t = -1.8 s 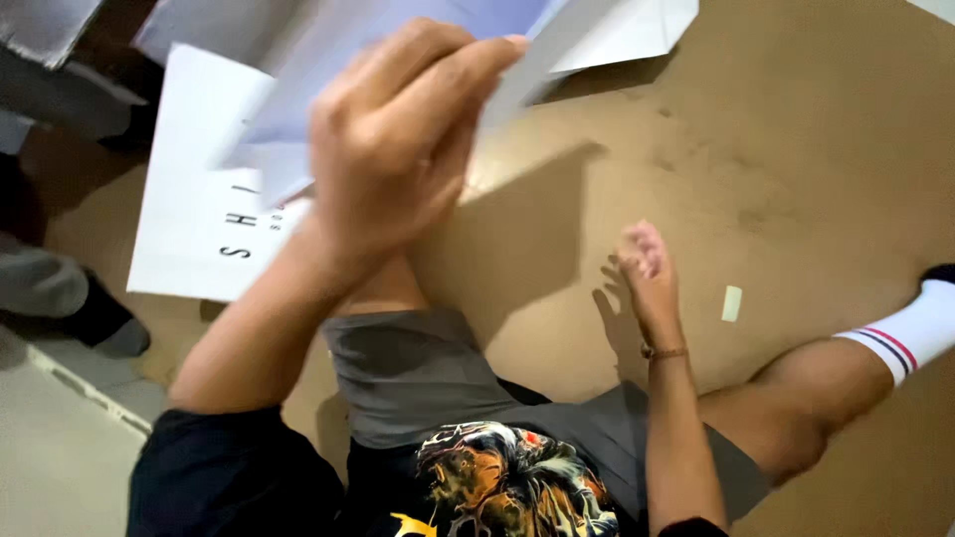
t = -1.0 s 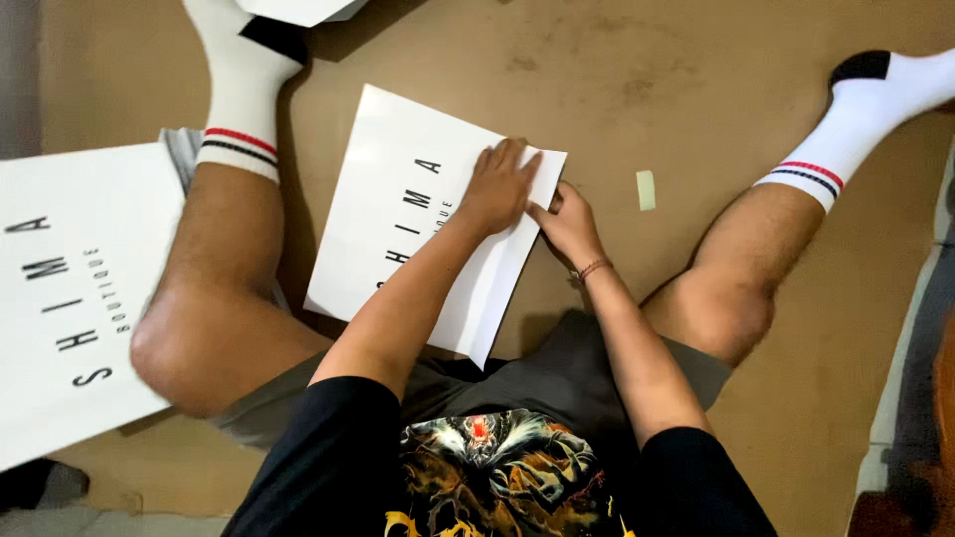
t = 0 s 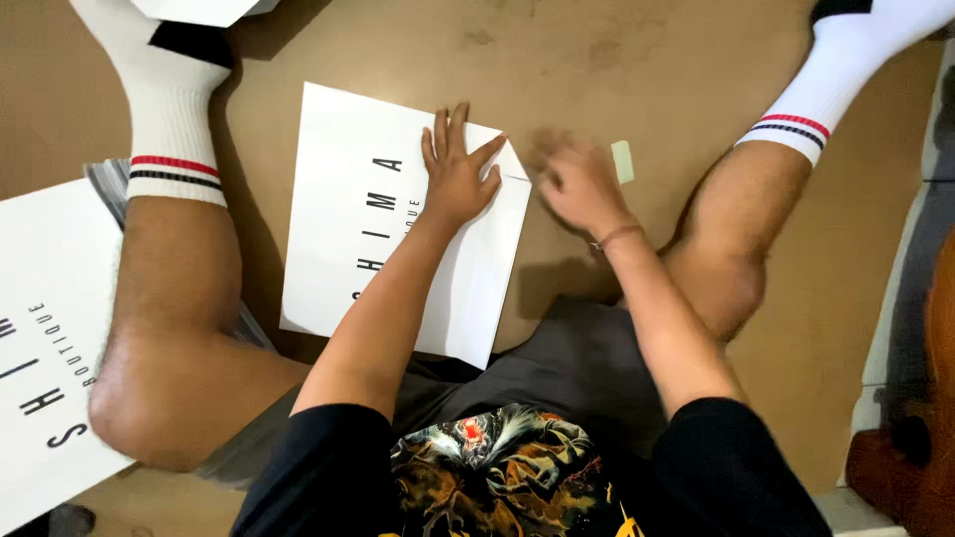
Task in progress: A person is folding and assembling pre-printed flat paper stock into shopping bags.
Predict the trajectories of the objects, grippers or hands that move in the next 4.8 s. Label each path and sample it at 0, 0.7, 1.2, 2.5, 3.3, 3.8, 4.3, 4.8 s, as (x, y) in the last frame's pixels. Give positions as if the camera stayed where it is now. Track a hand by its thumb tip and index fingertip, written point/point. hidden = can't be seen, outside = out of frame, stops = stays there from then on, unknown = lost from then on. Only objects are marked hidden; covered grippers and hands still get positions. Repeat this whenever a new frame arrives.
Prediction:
white SHIMA paper bag: (403, 224) (390, 205) (385, 206) (386, 196) (398, 197) (418, 211) (399, 131) (391, 138)
small pale creasing tool: (622, 161) (520, 169) hidden (555, 191) stops
left hand: (497, 168)/(506, 139) (499, 173)/(488, 113) (504, 161)/(501, 150) (371, 354)/(312, 342) (399, 363)/(335, 317) (434, 334)/(436, 322) (499, 221)/(463, 185) (486, 206)/(484, 170)
right hand: (549, 176)/(535, 160) (536, 166)/(521, 170) (503, 180)/(521, 166) (514, 303)/(535, 301) (504, 320)/(490, 288) (479, 312)/(464, 303) (506, 202)/(515, 205) (513, 226)/(515, 207)

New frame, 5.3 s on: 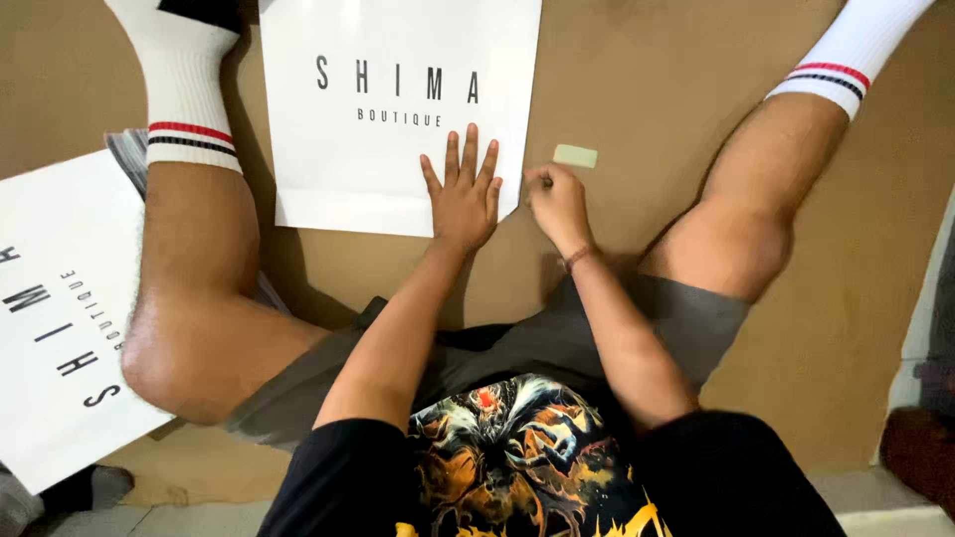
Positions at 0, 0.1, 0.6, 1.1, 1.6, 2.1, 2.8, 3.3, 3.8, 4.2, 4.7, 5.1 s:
white SHIMA paper bag: (400, 107) (399, 111) (399, 106) (403, 94) (425, 88) (417, 97) (422, 98) (421, 98) (414, 102) (415, 92) (430, 101) (434, 104)
small pale creasing tool: (575, 155) (575, 155) (558, 155) (474, 241) (532, 214) (532, 214) (532, 214) (538, 217) (565, 163) (572, 166) hidden hidden
left hand: (498, 180)/(495, 144) (499, 180)/(496, 143) (524, 193)/(496, 136) (502, 153)/(495, 126) (385, 207)/(376, 200) (490, 225)/(465, 147) (501, 224)/(462, 140) (497, 202)/(460, 136) (495, 202)/(454, 137) (475, 186)/(451, 147) (526, 269)/(484, 189) (507, 271)/(481, 207)
right hand: (525, 183)/(522, 182) (518, 194)/(523, 185) (565, 158)/(564, 143) (509, 241)/(500, 238) (493, 226)/(497, 220) (539, 190)/(522, 177) (501, 205)/(517, 195) (536, 222)/(539, 197) (566, 175)/(565, 174) (513, 209)/(515, 200) (546, 242)/(538, 176) (503, 327)/(533, 195)

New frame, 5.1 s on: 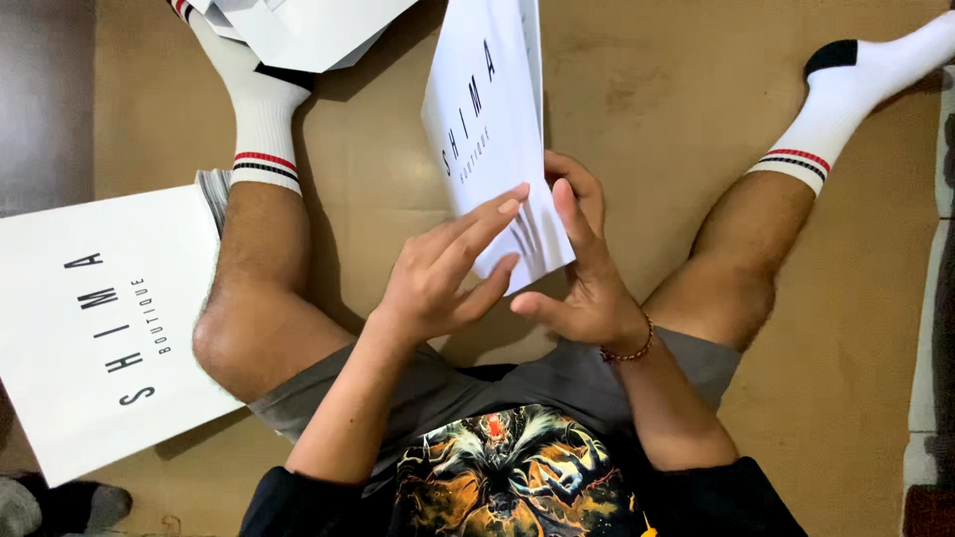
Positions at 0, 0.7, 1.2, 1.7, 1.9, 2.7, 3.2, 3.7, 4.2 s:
white SHIMA paper bag: (489, 134) (487, 130) (493, 113) (466, 133) (469, 144) (502, 154) (496, 140) (500, 136) (458, 174)
left hand: (530, 272)/(516, 210) (468, 254)/(483, 205) (430, 243)/(461, 230) (425, 245)/(416, 189) (456, 261)/(462, 212) (486, 246)/(483, 232) (485, 236)/(488, 222) (542, 230)/(524, 169) (435, 217)/(384, 202)
right hand: (527, 304)/(557, 191) (526, 255)/(556, 192) (574, 208)/(587, 204) (542, 230)/(544, 212) (540, 238)/(528, 217) (792, 161)/(796, 133) (536, 241)/(538, 189) (594, 189)/(579, 176) (546, 240)/(542, 232)

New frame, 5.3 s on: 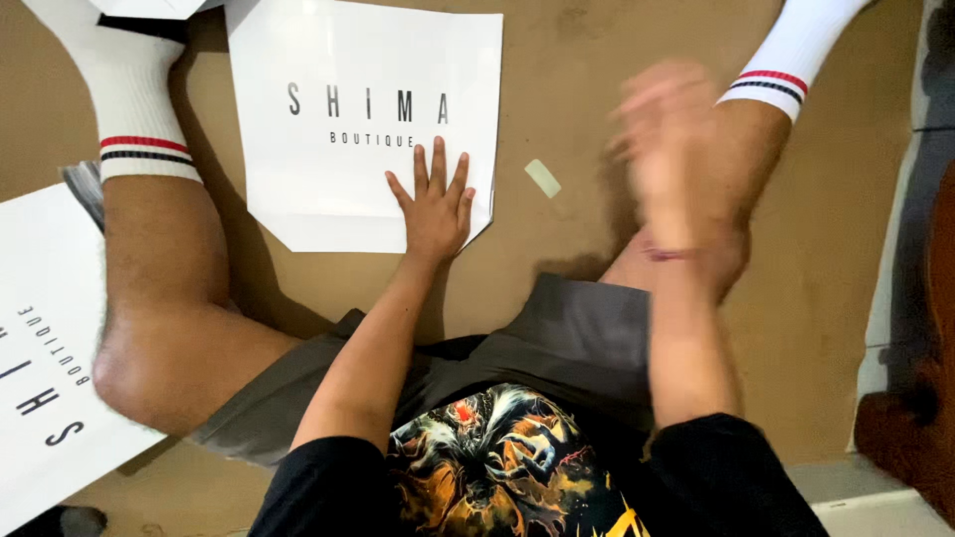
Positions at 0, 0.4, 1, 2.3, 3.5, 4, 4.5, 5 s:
white SHIMA paper bag: (370, 127) (371, 133) (371, 128) (376, 123) (415, 109) (412, 100) (402, 123) (404, 103)
small pale creasing tool: (542, 178) (542, 178) (542, 178) (486, 213) (495, 250) (495, 250) (495, 250) (521, 154)
left hand: (469, 188)/(465, 150) (473, 192)/(471, 158) (474, 193)/(471, 157) (478, 182)/(467, 148) (327, 185)/(322, 167) (385, 149)/(339, 119) (380, 142)/(362, 134) (379, 144)/(361, 153)
right hand: (704, 96)/(690, 80) (502, 197)/(497, 190) (506, 206)/(501, 201) (498, 218)/(487, 214) (536, 161)/(523, 131) (473, 133)/(508, 96) (513, 120)/(505, 97) (521, 176)/(519, 170)

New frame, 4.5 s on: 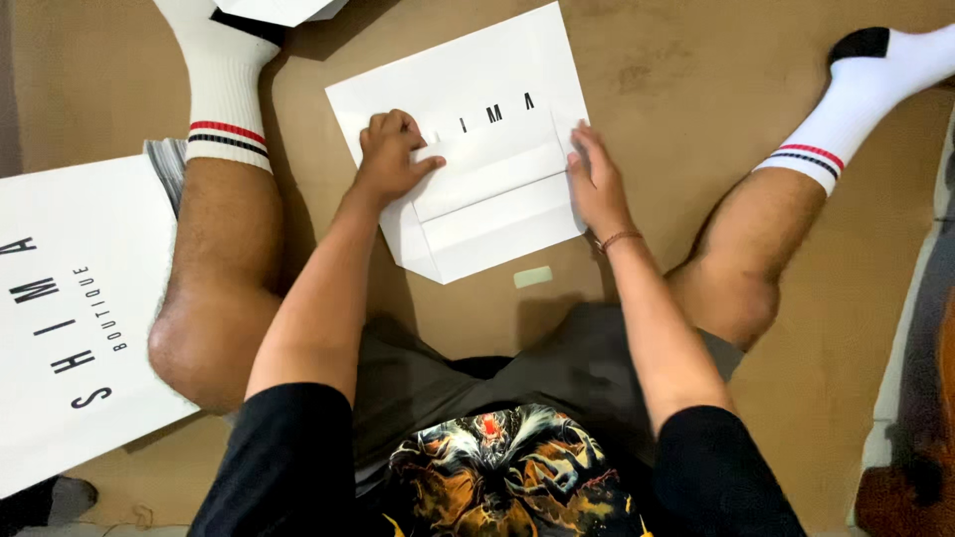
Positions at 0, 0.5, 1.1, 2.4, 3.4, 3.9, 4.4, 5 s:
white SHIMA paper bag: (466, 146) (470, 129) (479, 143) (478, 135) (477, 144) (479, 138) (495, 124) (485, 122)
small pale creasing tool: (533, 276) (573, 191) (484, 220) (645, 190) stops
left hand: (440, 161)/(423, 151) (440, 162)/(422, 169) (440, 183)/(430, 196) (372, 179)/(382, 178) (396, 279)/(383, 226) (398, 234)/(392, 223) (444, 196)/(416, 157) (397, 166)/(364, 146)
right hand: (571, 159)/(566, 137) (570, 210)/(568, 205) (501, 228)/(495, 224) (588, 173)/(574, 175) (555, 239)/(570, 222) (554, 262)/(568, 221) (490, 214)/(473, 171) (600, 200)/(594, 174)

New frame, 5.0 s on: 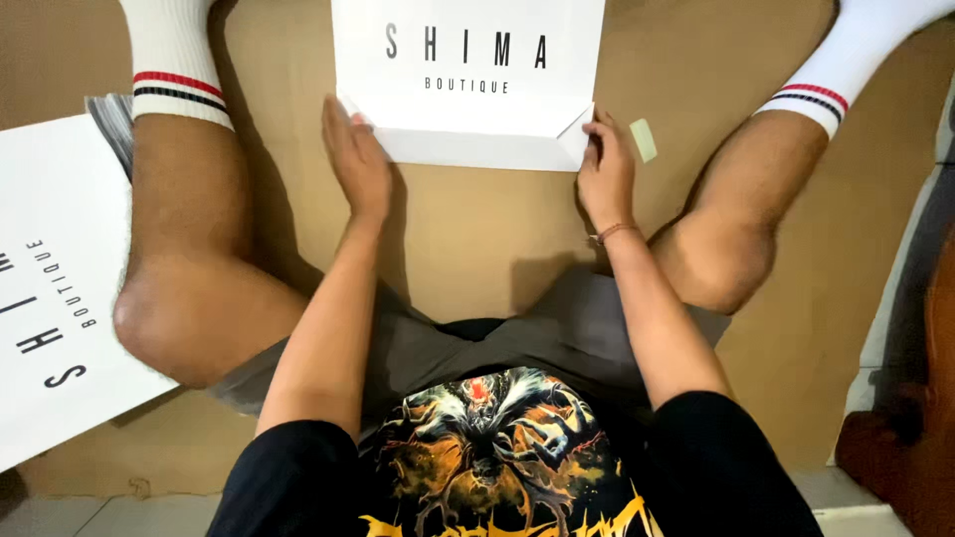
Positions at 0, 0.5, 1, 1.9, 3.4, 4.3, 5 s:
white SHIMA paper bag: (467, 63) (425, 68) outside outside outside outside hidden
white SHIMA paper bag: hidden hidden hidden outside (420, 197) (423, 185) (410, 191)
left hand: (372, 117)/(334, 95) (294, 92)/(273, 71) outside outside (479, 189)/(442, 137) (353, 122)/(309, 86) (491, 141)/(489, 99)
right hand: (593, 148)/(587, 119) (586, 119)/(577, 56) (459, 62)/(467, 29) (511, 183)/(509, 171) (786, 46)/(882, 26) outside (499, 112)/(537, 87)

